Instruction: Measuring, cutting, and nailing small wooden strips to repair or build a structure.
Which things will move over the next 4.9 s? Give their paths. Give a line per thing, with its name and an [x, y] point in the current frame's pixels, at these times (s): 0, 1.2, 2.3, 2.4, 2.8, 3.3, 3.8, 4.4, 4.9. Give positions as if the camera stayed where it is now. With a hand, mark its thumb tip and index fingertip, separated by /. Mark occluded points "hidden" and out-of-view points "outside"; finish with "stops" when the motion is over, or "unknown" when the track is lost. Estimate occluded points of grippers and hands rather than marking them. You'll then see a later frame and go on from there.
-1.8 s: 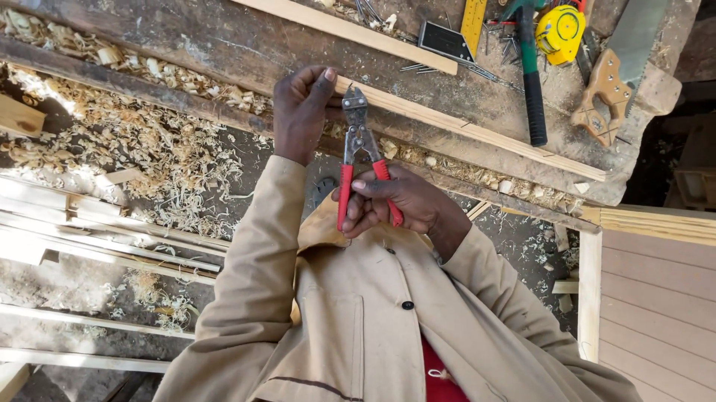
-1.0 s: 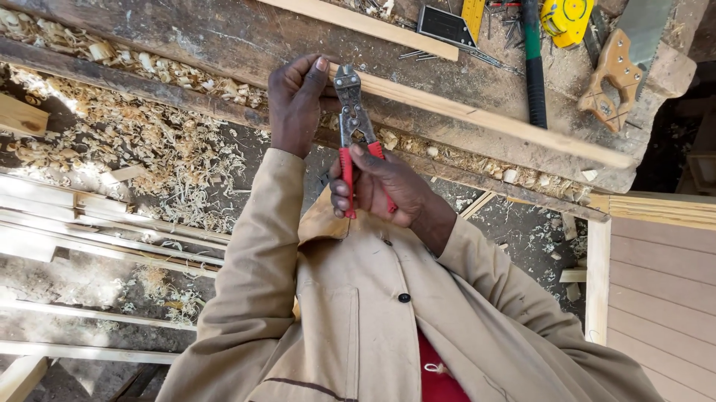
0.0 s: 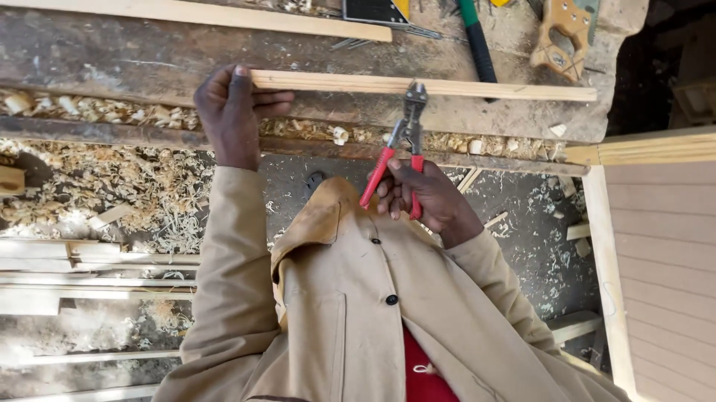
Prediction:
red-handled cutters: [404, 143] [428, 124] [523, 140] [523, 135] [524, 131] [535, 127] [553, 125] [594, 148] [592, 142]
thin wooden strip with nails and mitred end: [420, 87] [435, 77] [407, 92] [407, 93] [407, 89] [408, 90] [410, 89] [405, 88] [418, 91]
left hand: [238, 61]/[261, 76] [238, 61]/[258, 78] [444, 109]/[447, 83] [447, 104]/[445, 82] [445, 103]/[445, 80] [447, 101]/[444, 79] [448, 100]/[445, 78] [440, 102]/[442, 78] [447, 102]/[444, 82]
right hand: [398, 159]/[383, 172] [406, 138]/[396, 159] [470, 159]/[452, 173] [470, 157]/[453, 172] [475, 155]/[451, 169] [480, 153]/[448, 158] [493, 146]/[459, 157] [545, 153]/[519, 169] [528, 155]/[501, 159]

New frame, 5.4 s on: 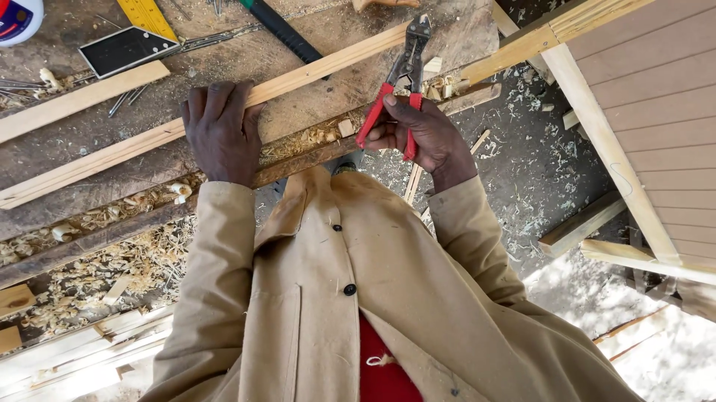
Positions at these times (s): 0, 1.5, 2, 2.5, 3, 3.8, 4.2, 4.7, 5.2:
red-handled cutters: [403, 85] outside [267, 42] stops
thin wooden strip with nails and mitred end: [215, 112] outside outside outside outside outside outside outside outside
wooden glue spreader stick: hidden outside outside outside outside outside outside [78, 77] [120, 91]
left hand: [264, 100]/[247, 83] [20, 146]/[28, 147] outside outside outside outside outside outside outside
right hand: [395, 97]/[376, 111] [309, 31]/[333, 24] [85, 99]/[34, 61] outside outside outside outside [54, 116]/[40, 85] [101, 131]/[97, 104]

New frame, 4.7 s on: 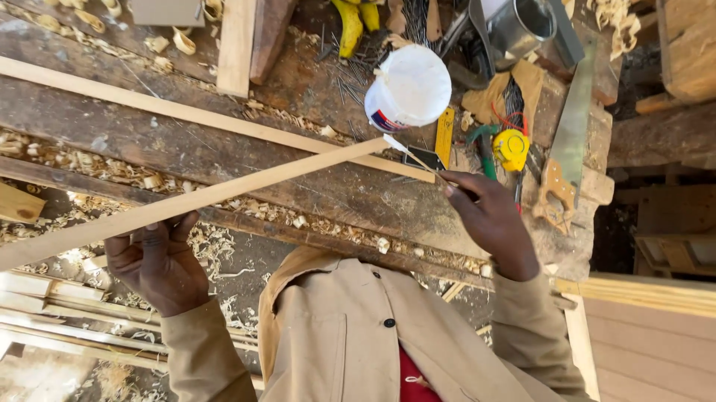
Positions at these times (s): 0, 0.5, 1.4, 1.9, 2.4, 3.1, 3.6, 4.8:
thin wooden strip with nails and mitred end: [173, 205] [186, 209] [199, 235] [225, 271] [254, 326] [221, 331] [222, 327] [223, 306]
wooden glue spreader stick: [425, 166] [415, 177] [397, 185] [383, 202] [373, 242] [355, 255] [337, 279] [370, 227]
left hand: [147, 219]/[140, 216] [144, 228]/[137, 218] [157, 262]/[158, 255] [192, 297]/[187, 292] [249, 337]/[252, 331] [233, 323]/[233, 314] [238, 318]/[236, 306] [225, 311]/[224, 299]
right hand: [449, 190]/[446, 171] [425, 198]/[427, 184] [416, 210]/[415, 196] [414, 230]/[406, 212] [416, 282]/[406, 261] [378, 308]/[374, 293] [358, 334]/[352, 315] [380, 266]/[371, 254]

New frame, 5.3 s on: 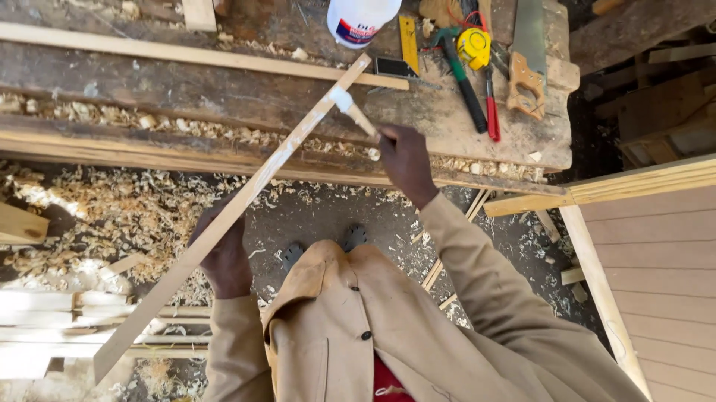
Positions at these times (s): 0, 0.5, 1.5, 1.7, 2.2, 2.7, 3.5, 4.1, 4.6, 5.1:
thin wooden strip with nails and mitred end: [242, 201] [241, 186] [235, 192] [237, 196] [232, 192] [236, 191] [251, 194] [259, 181] [258, 176] [261, 172]
wooden glue spreader stick: [362, 121] [369, 112] [390, 89] [377, 103] [332, 144] [306, 176] [271, 238] [291, 239] [283, 242] [239, 277]
left hand: [242, 209]/[235, 198] [233, 198]/[225, 191] [227, 200]/[225, 198] [231, 203]/[224, 196] [230, 198]/[227, 186] [237, 192]/[236, 181] [255, 198]/[255, 185] [263, 190]/[265, 175] [268, 182]/[262, 169] [270, 176]/[265, 166]
right hand: [382, 135]/[374, 127] [388, 121]/[383, 112] [398, 101]/[395, 97] [392, 112]/[387, 108] [358, 162]/[349, 146] [334, 209]/[324, 195] [317, 265]/[298, 244] [322, 263]/[311, 239] [312, 271]/[298, 254] [282, 302]/[266, 283]

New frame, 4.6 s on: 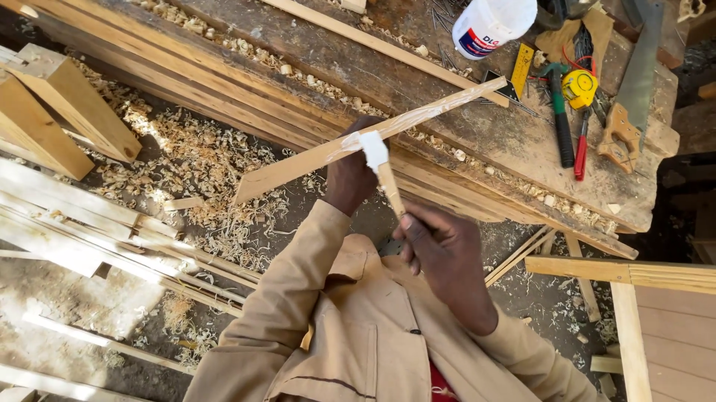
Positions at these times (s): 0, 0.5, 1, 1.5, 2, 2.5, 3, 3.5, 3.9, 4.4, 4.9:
thin wooden strip with nails and mitred end: [378, 132] [383, 128] [382, 123] [382, 118] [382, 116] [380, 118] [379, 121] [382, 126] [383, 124] [393, 113] [388, 111]
wooden glue spreader stick: [390, 189] [351, 203] [327, 189] [320, 204] [300, 208] [294, 209] [401, 144] [405, 173] [388, 182] [332, 204] [356, 197]
left hand: [383, 140]/[383, 127] [389, 134]/[388, 124] [391, 129]/[388, 124] [392, 126]/[389, 125] [393, 126]/[388, 120] [388, 127]/[383, 120] [390, 129]/[385, 119] [389, 129]/[385, 119] [391, 127]/[384, 118] [402, 121]/[397, 108] [398, 114]/[394, 109]
right hand: [409, 220]/[398, 204] [382, 235]/[369, 217] [365, 237]/[351, 202] [356, 240]/[344, 214] [342, 255]/[324, 218] [346, 246]/[326, 209] [414, 187]/[414, 157] [422, 196]/[415, 177] [403, 207]/[397, 190] [364, 239]/[355, 211] [369, 237]/[358, 211]

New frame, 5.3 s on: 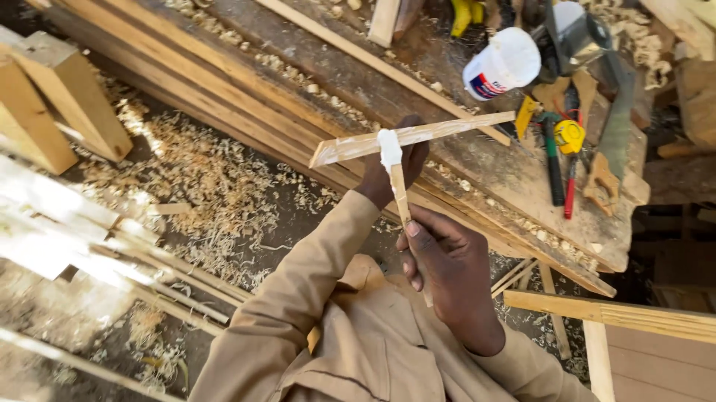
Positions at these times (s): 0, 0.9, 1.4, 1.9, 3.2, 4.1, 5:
thin wooden strip with nails and mitred end: [417, 134] [426, 134] [425, 132] [428, 136] [398, 132] [410, 135] [406, 135]
wooden glue spreader stick: [403, 207] [441, 153] [464, 140] [459, 175] [492, 148] [495, 145] [505, 143]
left hand: [425, 136]/[422, 129] [431, 137]/[432, 125] [434, 138]/[434, 121] [437, 138]/[434, 126] [393, 139]/[399, 129] [396, 138]/[398, 133] [386, 138]/[385, 138]
right hand: [408, 234]/[399, 211] [497, 167]/[461, 133] [462, 166]/[426, 137] [456, 195]/[423, 152] [493, 176]/[497, 153] [499, 169]/[498, 154] [510, 162]/[509, 152]

